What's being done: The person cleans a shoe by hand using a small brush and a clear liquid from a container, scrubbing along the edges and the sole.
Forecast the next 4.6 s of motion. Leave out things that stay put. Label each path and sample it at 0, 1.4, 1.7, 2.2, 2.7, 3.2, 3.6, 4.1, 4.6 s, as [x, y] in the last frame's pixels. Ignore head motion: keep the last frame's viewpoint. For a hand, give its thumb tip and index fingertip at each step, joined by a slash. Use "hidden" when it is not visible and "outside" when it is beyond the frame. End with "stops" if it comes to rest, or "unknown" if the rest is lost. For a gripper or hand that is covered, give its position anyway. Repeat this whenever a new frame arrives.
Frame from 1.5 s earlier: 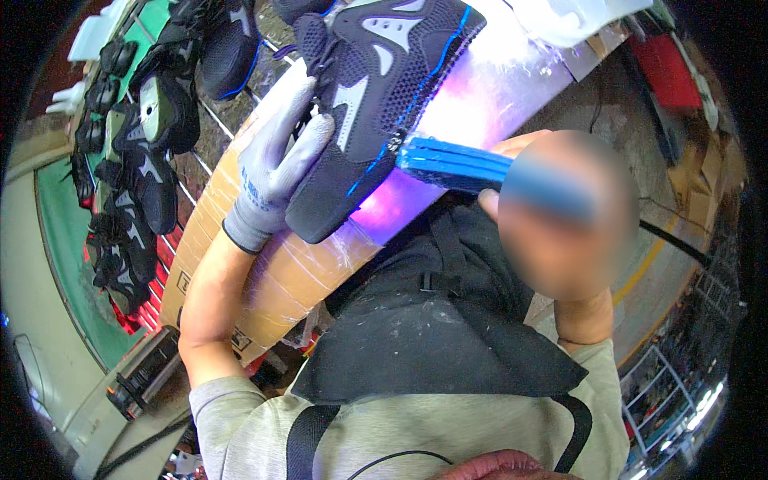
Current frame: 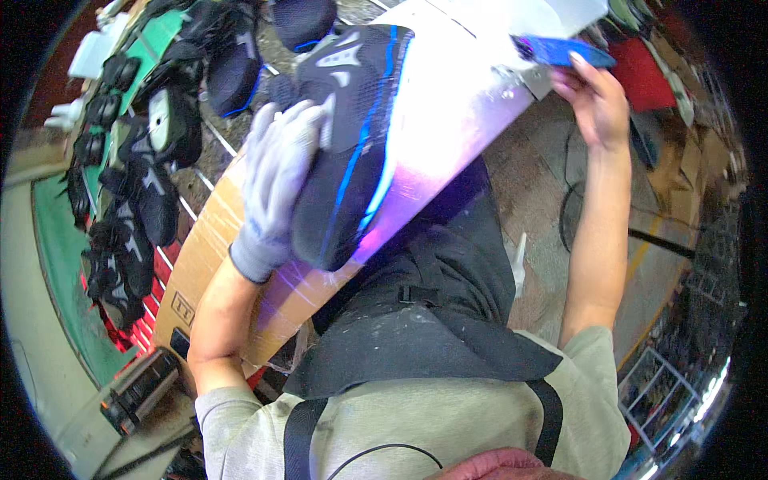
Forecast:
blue-handled small brush: [562, 53] [520, 218] [500, 309] [592, 298] [641, 275] [585, 61] [525, 30] [575, 50] [533, 86]
black sneaker with gray accents: [348, 138] [358, 135] [359, 129] [426, 92] [484, 67] outside [265, 71] [329, 132] [336, 158]
left hand: [328, 172]/[317, 120] [364, 195]/[372, 82] [387, 188]/[384, 50] [413, 168]/[443, 15] [419, 136]/[465, 27] [304, 70]/[271, 11] [160, 131]/[197, 72] [272, 141]/[309, 101] [258, 186]/[304, 114]
right hand: [586, 63]/[569, 55] [512, 247]/[535, 203] [490, 307]/[521, 297] [578, 304]/[623, 274] [637, 278]/[680, 254] [587, 67]/[582, 64] [524, 36]/[532, 34] [597, 60]/[581, 51] [547, 102]/[531, 88]

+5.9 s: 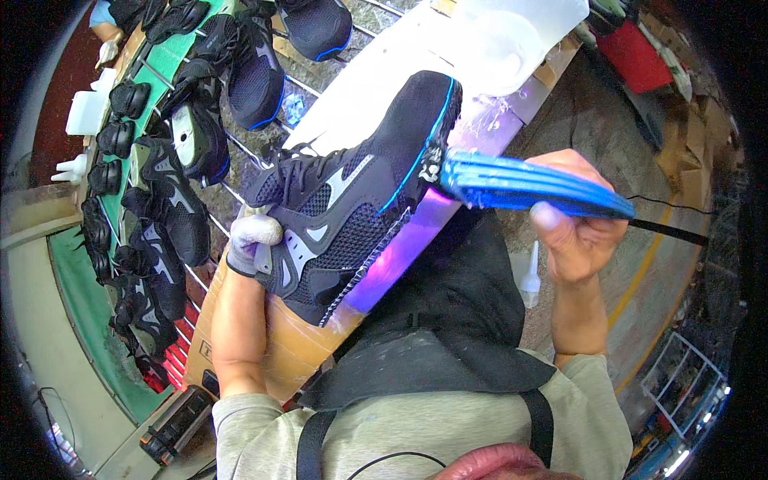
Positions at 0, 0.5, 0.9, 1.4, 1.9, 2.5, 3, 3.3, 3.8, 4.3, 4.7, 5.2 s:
blue-handled small brush: [528, 185] [509, 186] [508, 194] [480, 223] [456, 270] [414, 302] [437, 271] [424, 201] [457, 285] [457, 311] [453, 317] [477, 317]
black sneaker with gray accents: [350, 204] [342, 202] [342, 208] [338, 212] [335, 218] [325, 227] [322, 219] [305, 198] [321, 210] [321, 226] [318, 235] [307, 219]
left hand: [275, 232]/[312, 167] [275, 219]/[302, 149] [275, 226]/[305, 152] [275, 224]/[304, 158] [274, 224]/[303, 161] [274, 216]/[308, 172] [265, 204]/[295, 169] [244, 189]/[304, 154] [256, 194]/[304, 155] [251, 197]/[278, 157] [251, 191]/[304, 147] [222, 195]/[263, 150]
right hand: [528, 211]/[533, 177] [507, 206]/[519, 175] [503, 215]/[511, 181] [466, 233]/[477, 216] [446, 268]/[446, 252] [420, 301]/[406, 280] [445, 274]/[434, 253] [429, 231]/[427, 192] [454, 294]/[467, 274] [452, 317]/[456, 297] [464, 329]/[454, 289] [466, 343]/[466, 307]

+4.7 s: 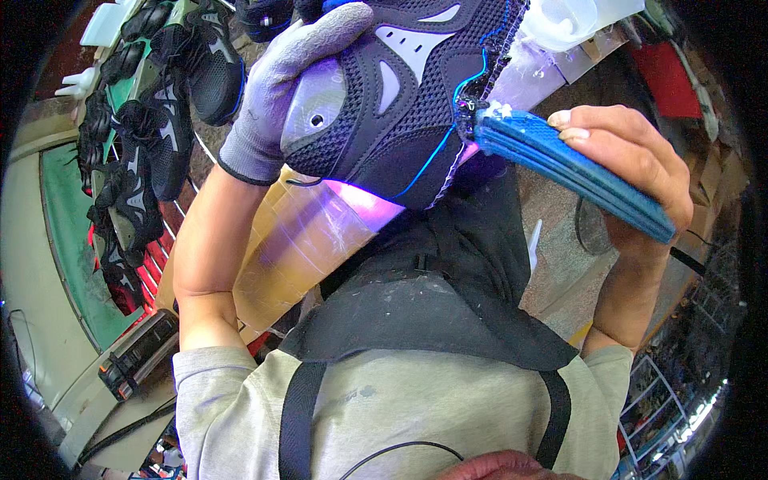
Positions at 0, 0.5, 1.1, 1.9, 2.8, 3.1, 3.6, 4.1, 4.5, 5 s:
blue-handled small brush: [566, 166] [593, 163] [635, 194] [622, 163] [535, 65] [516, 148] [617, 113] [605, 84] [594, 78] [592, 119]
black sneaker with gray accents: [402, 84] [409, 56] [446, 23] outside [390, 92] [376, 84] hidden outside outside outside
black sneaker with gray accents: [264, 17] [264, 17] [264, 17] [264, 17] [264, 17] [264, 17] [264, 17] [264, 17] [264, 17] outside
left hand: [364, 4]/[410, 5] outside outside outside [284, 70]/[362, 49] [293, 66]/[366, 46] unknown
right hand: [574, 182]/[574, 130] [576, 199]/[586, 149] [635, 211]/[655, 159] [640, 161]/[650, 139] [532, 82]/[546, 71] [505, 178]/[515, 152] [621, 132]/[615, 110] [609, 99]/[606, 87] [603, 97]/[591, 78] [602, 137]/[585, 122]

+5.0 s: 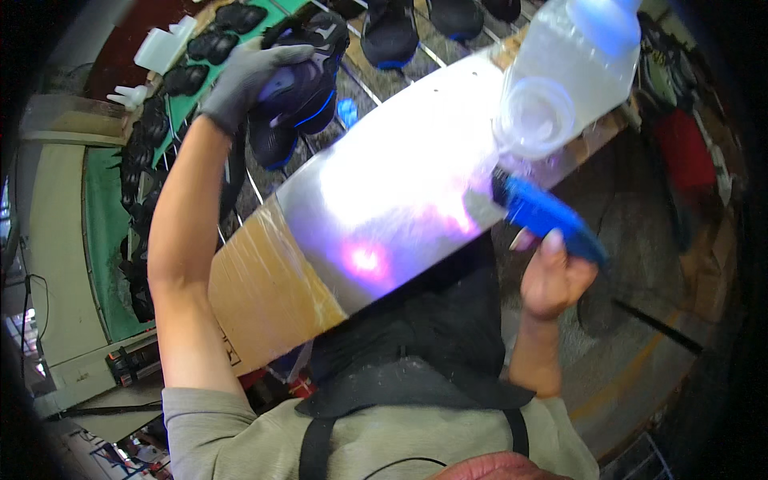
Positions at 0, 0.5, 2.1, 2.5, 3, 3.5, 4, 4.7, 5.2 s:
blue-handled small brush: [550, 218] [540, 209] [581, 136] [491, 180] [486, 165] [465, 213] [429, 231] [428, 248] [416, 249]
black sneaker with gray accents: [300, 78] [297, 244] [342, 216] [341, 216] [346, 228] [345, 228] [336, 229] [336, 233] [328, 226]
left hand: [306, 53]/[303, 49] [295, 295]/[302, 254] [303, 245]/[294, 233] [295, 252]/[292, 238] [296, 275]/[292, 265] [286, 268]/[283, 224] [292, 270]/[288, 259] [292, 272]/[285, 264] [296, 253]/[281, 242]
right hand: [556, 236]/[544, 221] [549, 228]/[538, 213] [606, 149]/[587, 138] [483, 199]/[487, 182] [491, 177]/[492, 167] [460, 230]/[464, 207] [427, 246]/[431, 226] [429, 256]/[429, 236] [412, 265]/[413, 246]

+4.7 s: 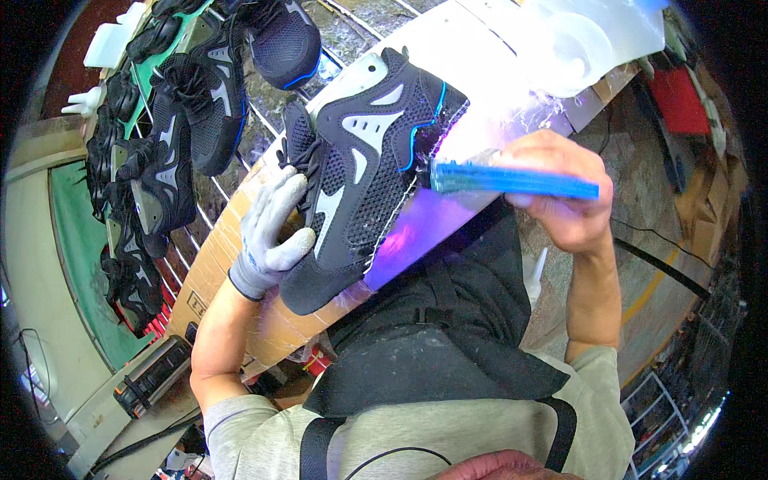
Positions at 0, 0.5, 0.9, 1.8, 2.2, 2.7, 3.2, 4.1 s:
blue-handled small brush: [509, 180] [484, 184] [484, 222] [469, 226] [461, 263] [440, 278] [415, 307] [467, 250]
black sneaker with gray accents: [366, 178] [359, 173] [360, 179] [352, 189] [348, 193] [345, 198] [340, 205] [328, 231]
left hand: [317, 233]/[314, 222] [319, 209]/[307, 193] [317, 222]/[313, 209] [310, 237]/[310, 229] [306, 230]/[307, 220] [310, 236]/[311, 224] [308, 240]/[309, 227] [325, 257]/[297, 238]
right hand: [509, 189]/[510, 165] [481, 204]/[479, 181] [478, 231]/[486, 214] [464, 241]/[465, 223] [461, 278]/[465, 260] [433, 300]/[437, 282] [420, 316]/[415, 304] [483, 270]/[466, 247]

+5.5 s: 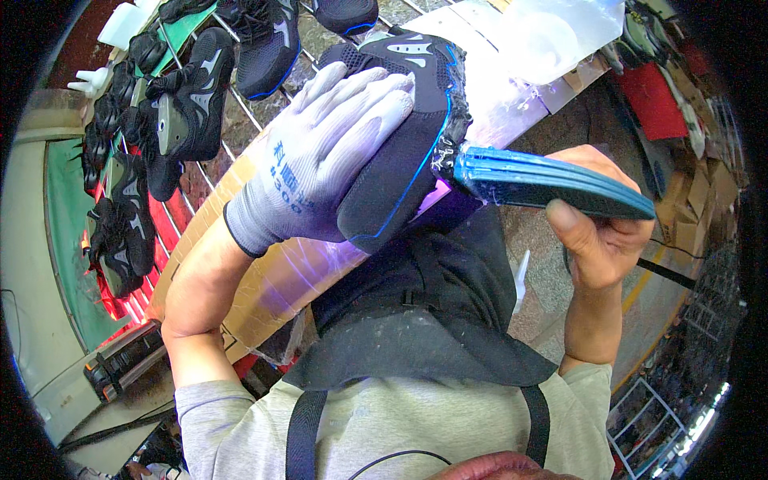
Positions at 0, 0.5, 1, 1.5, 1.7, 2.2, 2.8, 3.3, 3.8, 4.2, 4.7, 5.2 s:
blue-handled small brush: [546, 182] [542, 257] [619, 191] [608, 261] [623, 272] [631, 287] [539, 137] [453, 155] [570, 101] [542, 47] [593, 71] [532, 122]
black sneaker with gray accents: [402, 134] [416, 136] [442, 122] [474, 114] [492, 108] [522, 105] [338, 12] [298, 96] [315, 115] [354, 136] [355, 147] [354, 169]
left hand: [378, 189]/[412, 93] [408, 187]/[439, 73] [435, 172]/[472, 51] [452, 153]/[494, 58] [462, 145]/[502, 59] [493, 142]/[543, 100] [359, 65]/[351, 11] [193, 131]/[211, 102] [242, 137]/[274, 104] [303, 144]/[322, 94] [293, 150]/[318, 95] [280, 183]/[309, 114]
right hand: [541, 209]/[550, 169] [530, 279]/[555, 241] [620, 246]/[620, 195] [587, 297]/[634, 242] [595, 303]/[647, 245] [641, 292]/[664, 253] [545, 149]/[541, 145] [450, 166]/[447, 155] [580, 113]/[566, 105] [541, 52]/[544, 50] [597, 79]/[579, 73] [541, 128]/[534, 110]

